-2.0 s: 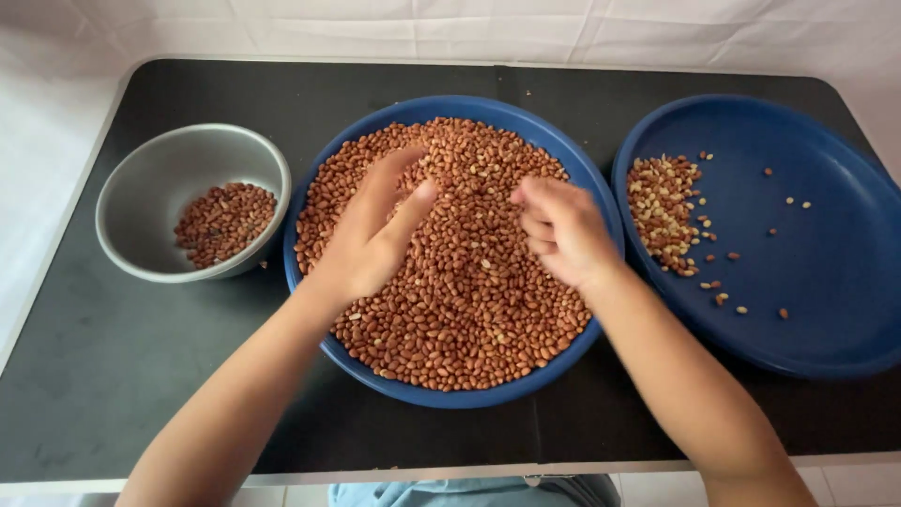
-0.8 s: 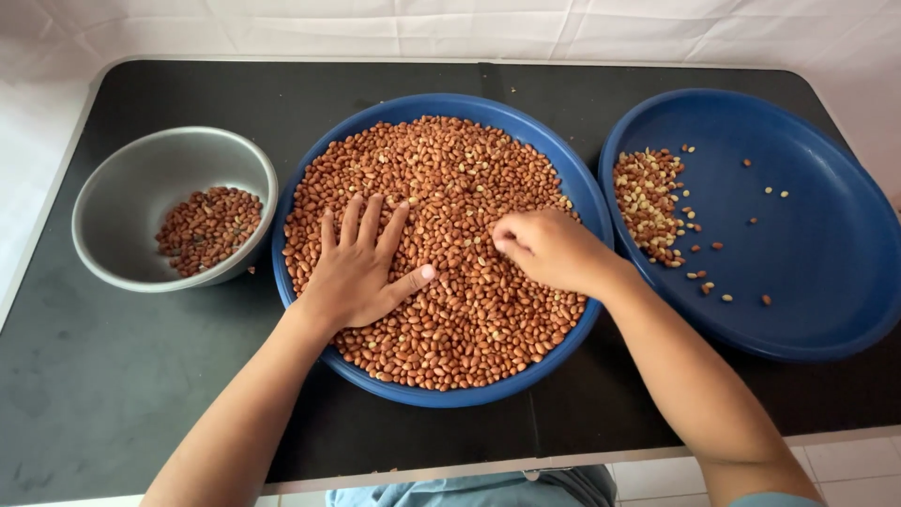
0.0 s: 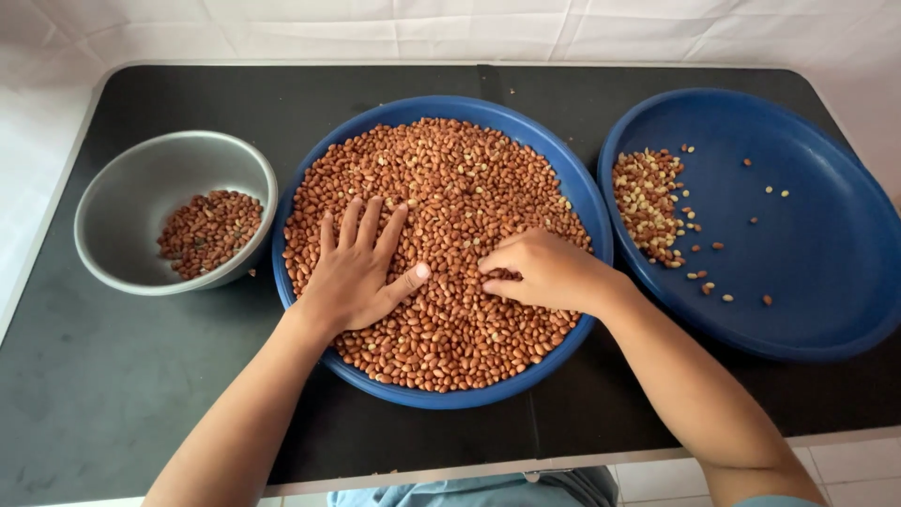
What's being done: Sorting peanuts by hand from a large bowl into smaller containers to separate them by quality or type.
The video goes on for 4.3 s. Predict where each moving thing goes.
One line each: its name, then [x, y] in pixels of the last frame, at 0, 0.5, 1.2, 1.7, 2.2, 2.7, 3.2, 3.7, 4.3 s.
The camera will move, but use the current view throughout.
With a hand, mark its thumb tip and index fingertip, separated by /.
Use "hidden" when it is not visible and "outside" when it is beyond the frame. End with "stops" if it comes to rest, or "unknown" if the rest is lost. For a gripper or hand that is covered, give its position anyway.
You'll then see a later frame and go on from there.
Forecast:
left hand: [433, 274]/[403, 209] [437, 275]/[404, 209] [406, 263]/[405, 210] [409, 266]/[402, 209] [409, 267]/[400, 212] [422, 259]/[400, 207] [434, 274]/[412, 205] [432, 271]/[408, 211] [486, 274]/[449, 177]
right hand: [484, 284]/[477, 265] [549, 195]/[525, 194] [533, 304]/[523, 295] [500, 287]/[492, 280] [448, 331]/[435, 325] [501, 335]/[489, 324] [492, 340]/[480, 332] [496, 246]/[489, 247] [582, 168]/[570, 166]

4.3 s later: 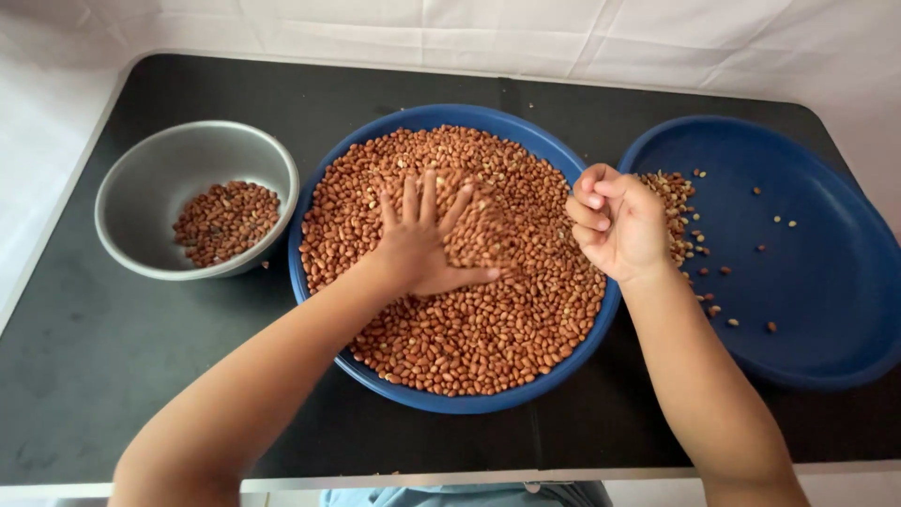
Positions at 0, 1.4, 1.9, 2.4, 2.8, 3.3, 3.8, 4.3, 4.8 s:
left hand: [498, 284]/[467, 186] [455, 275]/[440, 202] [437, 259]/[436, 188] [417, 257]/[437, 197] [460, 310]/[441, 210] [458, 307]/[437, 210] stops
right hand: [600, 187]/[589, 184] [542, 243]/[539, 243] [533, 269]/[523, 265] [512, 296]/[505, 256] [517, 250]/[508, 230] [488, 280]/[484, 269] [501, 286]/[489, 268] [501, 289]/[486, 281] [497, 288]/[495, 288]

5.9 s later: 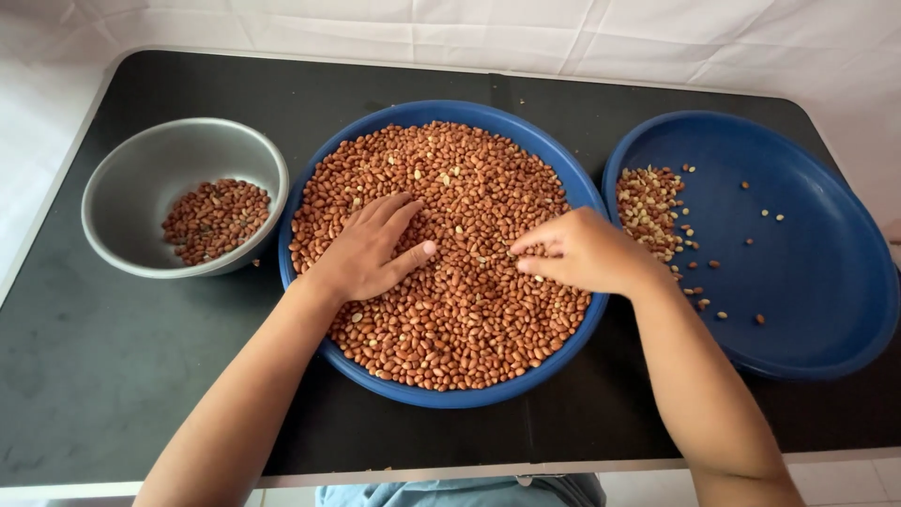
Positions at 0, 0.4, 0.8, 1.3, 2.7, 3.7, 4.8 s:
left hand: [435, 248]/[420, 204] [435, 260]/[420, 202] [436, 264]/[423, 205] [438, 267]/[428, 205] [449, 282]/[427, 208] [406, 246]/[422, 215] [410, 216]/[425, 191]
right hand: [512, 245]/[503, 235] [489, 254]/[480, 239] [470, 254]/[457, 239] [468, 259]/[458, 247] [765, 89]/[717, 102] [480, 242]/[450, 219] [495, 215]/[471, 202]

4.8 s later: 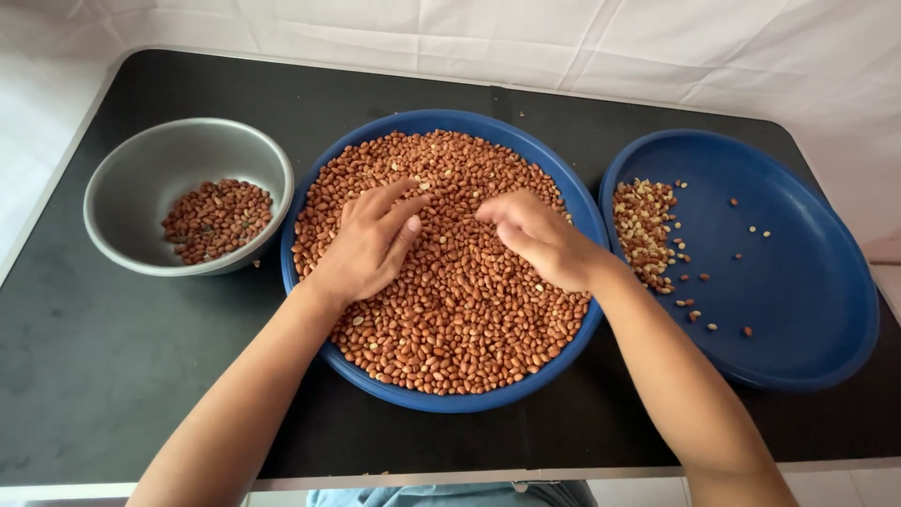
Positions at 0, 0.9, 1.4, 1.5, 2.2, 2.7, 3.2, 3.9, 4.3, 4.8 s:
red-skinned peanut: hidden hidden [504, 258] [502, 259] [484, 224] hidden hidden hidden hidden hidden
left hand: [416, 223]/[430, 199] [417, 242]/[425, 209] [428, 247]/[422, 207] [429, 249]/[424, 211] [440, 177]/[479, 213] [457, 262]/[469, 255] [480, 267]/[478, 260] [428, 270]/[430, 266] [441, 288]/[445, 280] [450, 279]/[441, 277]
right hand: [499, 224]/[475, 210] [506, 281]/[497, 266] [503, 263]/[496, 242] [501, 263]/[495, 240] [480, 229]/[484, 216] [518, 238]/[515, 228] [526, 243]/[519, 233] stops

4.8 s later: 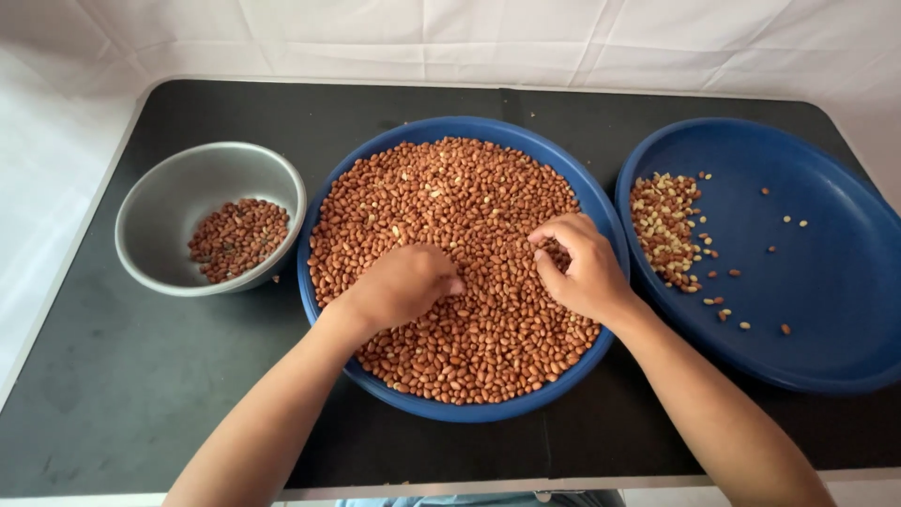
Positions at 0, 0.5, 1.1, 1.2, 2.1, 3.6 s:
left hand: [461, 287]/[453, 285] [429, 213]/[444, 215] [514, 253]/[515, 252] [495, 205]/[502, 211] [373, 242]/[385, 238] [496, 304]/[488, 306]

